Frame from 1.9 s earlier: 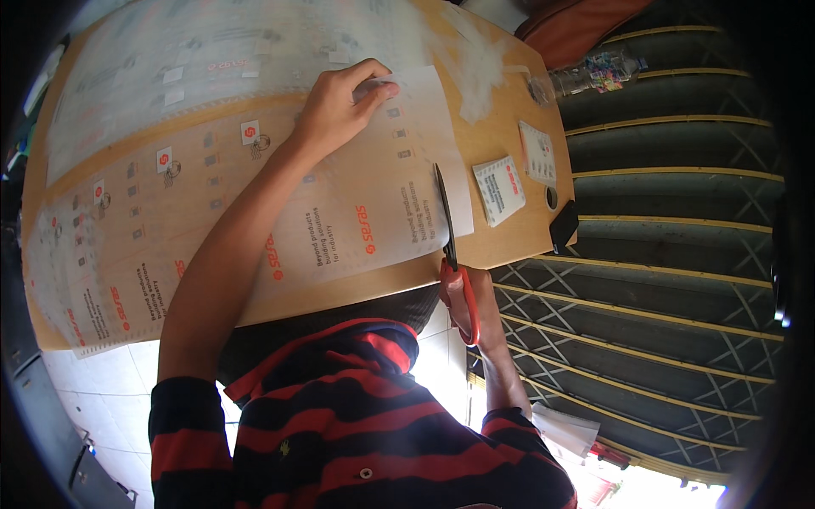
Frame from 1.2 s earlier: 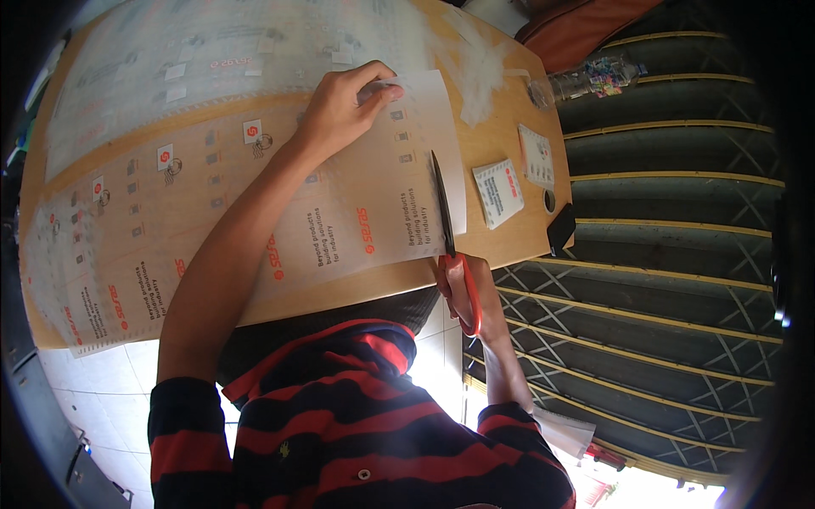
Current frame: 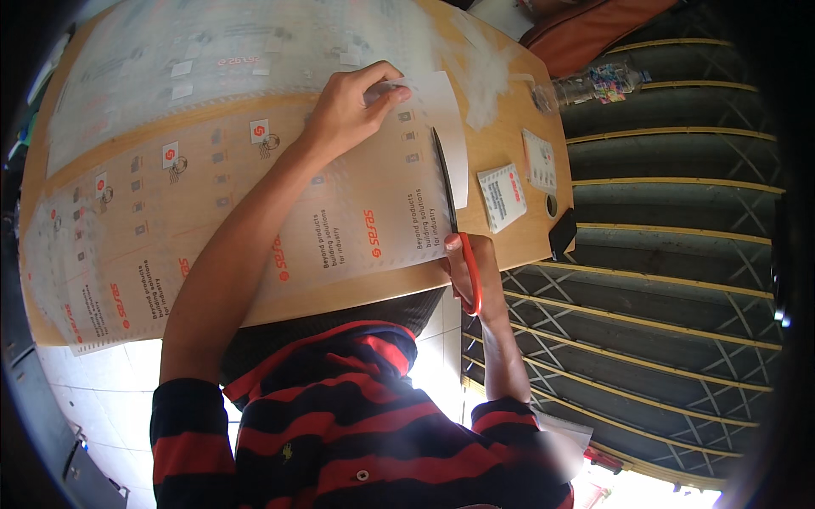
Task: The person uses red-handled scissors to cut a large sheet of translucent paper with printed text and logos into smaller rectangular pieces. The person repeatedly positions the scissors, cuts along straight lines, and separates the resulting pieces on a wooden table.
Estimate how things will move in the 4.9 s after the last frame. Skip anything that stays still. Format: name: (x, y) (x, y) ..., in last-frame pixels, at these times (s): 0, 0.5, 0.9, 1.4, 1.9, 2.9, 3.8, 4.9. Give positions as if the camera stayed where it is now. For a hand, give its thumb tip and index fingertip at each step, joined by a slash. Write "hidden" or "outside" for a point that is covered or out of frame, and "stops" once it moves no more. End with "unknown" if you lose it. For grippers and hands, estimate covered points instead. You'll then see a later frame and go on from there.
red-handled scissors: (455, 227) (453, 218) (449, 209) (451, 197) (448, 186) (444, 149) (454, 110) (453, 149)
large translucent printed sheet: (252, 214) (251, 214) (251, 214) (251, 214) (251, 215) (245, 214) (206, 208) (242, 206)
left hand: (407, 93)/(394, 87) (407, 96)/(397, 88) (407, 96)/(396, 89) (408, 94)/(397, 89) (406, 88)/(397, 94) (406, 98)/(396, 101) (341, 62)/(338, 84) (375, 106)/(363, 90)
right hand: (450, 234)/(449, 267) (441, 224)/(447, 260) (435, 215)/(444, 253) (432, 204)/(450, 241) (433, 197)/(448, 227) (433, 156)/(444, 199) (461, 126)/(470, 119) (422, 180)/(435, 180)

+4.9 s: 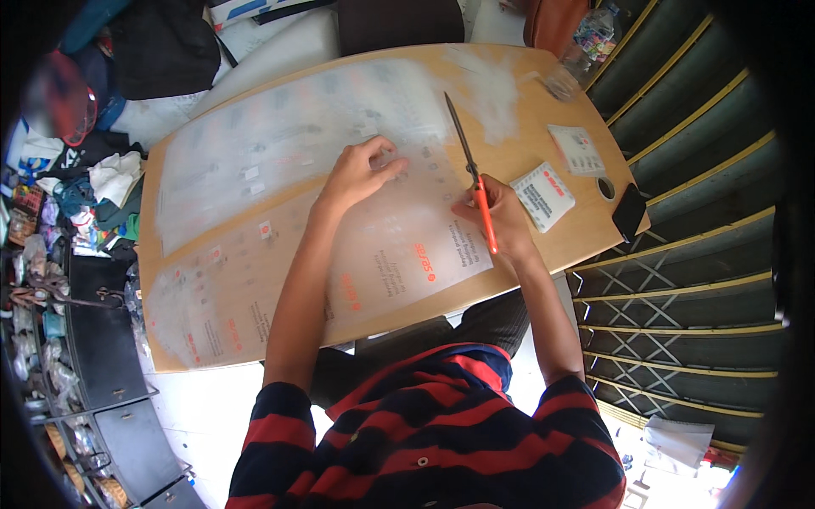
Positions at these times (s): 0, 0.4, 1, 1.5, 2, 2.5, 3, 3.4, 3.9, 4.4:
red-handled scissors: (472, 172) (531, 214) (489, 365) (480, 340) (480, 341) (478, 344) (476, 332) (476, 329) (475, 322) (473, 310)
large translucent printed sheet: (325, 261) (356, 262) (364, 272) stops
left hand: (402, 161)/(391, 152) (405, 178)/(394, 171) stops
right hand: (456, 207)/(469, 203) (513, 240)/(524, 236) (494, 392)/(489, 398) (481, 358)/(477, 376) (480, 361)/(478, 378) (476, 361)/(479, 383) (476, 343)/(477, 375) (473, 341)/(479, 373) (471, 332)/(483, 363) (469, 318)/(483, 354)

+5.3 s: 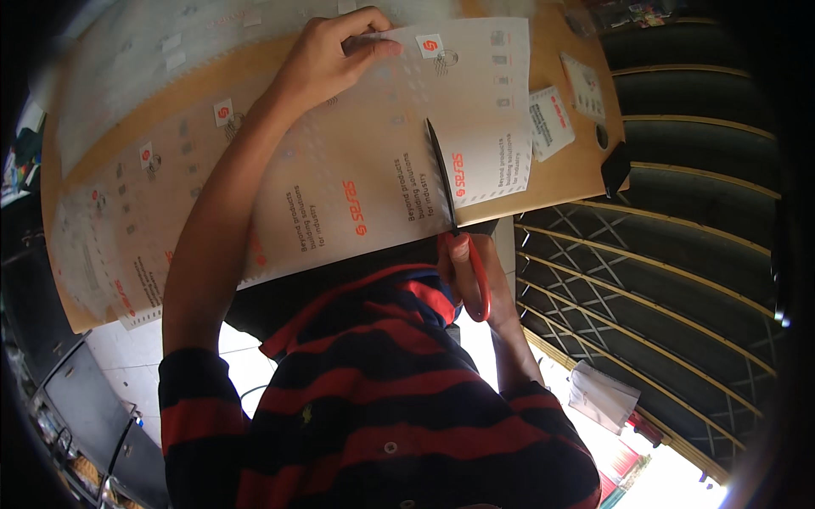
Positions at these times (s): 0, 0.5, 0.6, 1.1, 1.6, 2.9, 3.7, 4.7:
red-handled scissors: (453, 221) (457, 214) (457, 212) (462, 201) (463, 190) (458, 158) (454, 141) (468, 130)
large translucent printed sheet: (306, 172) (302, 171) (300, 170) (300, 168) (300, 168) (287, 170) (264, 177) (247, 188)
left hand: (395, 50)/(382, 41) (399, 45)/(385, 38) (399, 44)/(385, 37) (406, 39)/(387, 36) (405, 37)/(389, 33) (409, 40)/(393, 39) (411, 45)/(398, 50) (401, 58)/(381, 63)
right hand: (460, 234)/(452, 283) (460, 223)/(454, 266) (460, 218)/(453, 262) (465, 210)/(460, 253) (467, 199)/(461, 244) (461, 165)/(467, 225) (462, 151)/(463, 210) (462, 143)/(469, 196)

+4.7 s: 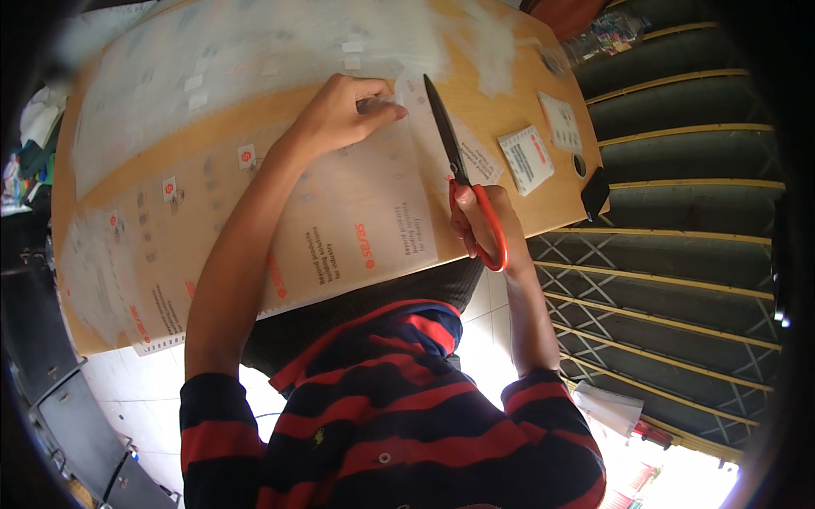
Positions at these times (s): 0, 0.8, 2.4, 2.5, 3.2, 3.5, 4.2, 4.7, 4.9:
red-handled scissors: (460, 173) (496, 254) (397, 317) (396, 316) (399, 316) (398, 312) (395, 309) (390, 300) (388, 300)
rectangular translucent printed piece: (448, 140) (448, 140) (333, 251) (331, 252) (339, 257) (346, 261) (350, 266) stops
left hand: (400, 111)/(382, 114) (410, 119)/(386, 76) (318, 281)/(270, 267) (318, 283)/(269, 268) (323, 285)/(288, 276) (328, 290)/(292, 276) (333, 295)/(294, 275) (338, 298)/(303, 280) (338, 298)/(303, 281)
right hand: (456, 185)/(464, 231) (501, 259)/(474, 297) (397, 348)/(399, 347) (395, 348)/(398, 346) (399, 347)/(405, 345) (392, 340)/(400, 343) (392, 337)/(393, 340) (384, 329)/(386, 328) (384, 322)/(389, 332)

